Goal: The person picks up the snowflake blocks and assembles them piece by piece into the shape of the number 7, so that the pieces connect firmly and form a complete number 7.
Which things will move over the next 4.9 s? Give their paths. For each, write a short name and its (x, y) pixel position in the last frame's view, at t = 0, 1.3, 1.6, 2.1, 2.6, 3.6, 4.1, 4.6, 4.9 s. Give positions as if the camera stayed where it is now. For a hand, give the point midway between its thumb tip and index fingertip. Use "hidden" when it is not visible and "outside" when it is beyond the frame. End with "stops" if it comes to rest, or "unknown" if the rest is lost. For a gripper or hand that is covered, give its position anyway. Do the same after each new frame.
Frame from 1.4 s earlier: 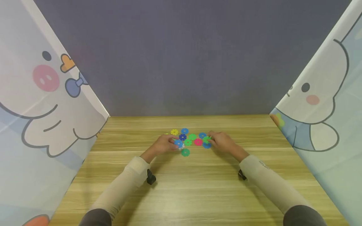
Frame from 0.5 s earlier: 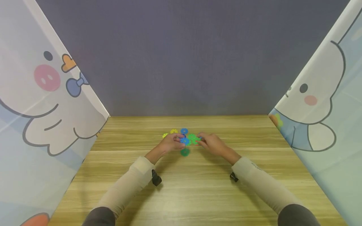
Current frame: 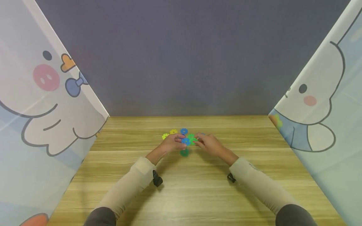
right hand: (194, 143) (192, 142) (193, 142) (194, 140) (203, 141) (206, 146) (207, 146) (208, 144) (207, 142)

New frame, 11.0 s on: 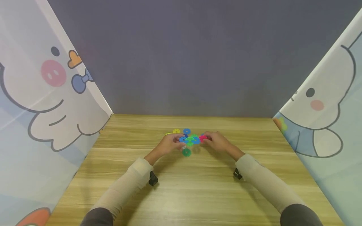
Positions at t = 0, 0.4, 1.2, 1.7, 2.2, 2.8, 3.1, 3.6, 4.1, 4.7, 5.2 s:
light green snowflake block: (189, 139) (189, 139) (191, 140) (190, 139) (191, 139) (191, 139) (190, 140) (188, 141) (187, 142) (184, 142) (183, 143)
blue snowflake block: (196, 140) (196, 139) (197, 140) (196, 139) (197, 139) (197, 139) (196, 140) (193, 141) (192, 142) (188, 142) (187, 143)
red snowflake block: (203, 138) (204, 139) (204, 139) (203, 139) (203, 138) (203, 138) (201, 139) (200, 139) (198, 140) (193, 141) (192, 142)
left hand: (184, 142) (183, 141) (186, 141) (184, 140) (186, 140) (187, 141) (189, 141) (193, 143) (193, 145) (189, 144) (188, 146)
right hand: (202, 141) (203, 142) (203, 143) (201, 143) (201, 142) (202, 144) (201, 143) (197, 144) (195, 145) (201, 138) (205, 135)

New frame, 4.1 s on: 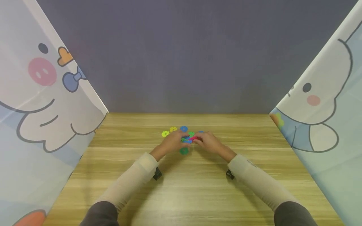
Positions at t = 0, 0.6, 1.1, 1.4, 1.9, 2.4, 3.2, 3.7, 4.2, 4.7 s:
blue snowflake block: (201, 132) (201, 132) (201, 132) (201, 134) (202, 133) (203, 134) (201, 137) (199, 139) (198, 140) (197, 141)
right hand: (192, 143) (198, 135) (202, 132) (202, 133) (202, 135) (204, 135) (202, 136) (199, 139) stops

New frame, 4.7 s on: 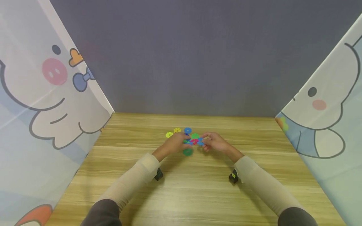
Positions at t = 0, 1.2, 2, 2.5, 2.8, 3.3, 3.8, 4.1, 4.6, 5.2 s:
blue snowflake block: hidden hidden (181, 159) (182, 163) (181, 163) (175, 163) stops
light green snowflake block: (185, 142) hidden (185, 154) (185, 157) (183, 157) (177, 157) stops
blue snowflake block: (190, 143) hidden (189, 150) (188, 152) (186, 152) (179, 151) stops
red snowflake block: (195, 141) (189, 141) (192, 145) (191, 147) (188, 146) (181, 146) stops
blue snowflake block: (200, 142) (194, 142) (197, 142) (194, 143) (191, 142) (183, 142) stops
left hand: (190, 148) (192, 144) (192, 142) (191, 143) (189, 142) (181, 142) stops
right hand: (201, 142) (194, 141) (197, 140) (194, 141) (193, 140) (192, 148) (187, 153) (187, 153) (186, 153) (190, 152)

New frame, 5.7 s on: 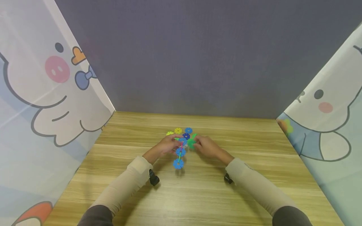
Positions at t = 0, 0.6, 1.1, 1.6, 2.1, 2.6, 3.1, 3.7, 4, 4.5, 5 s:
blue snowflake block: (179, 164) (180, 163) (183, 164) (184, 165) (186, 164) (184, 162) stops
right hand: (193, 146) (191, 144) (191, 145) (192, 146) (190, 145) (192, 145) (195, 140) (195, 136) (195, 136) (196, 138) (198, 138)

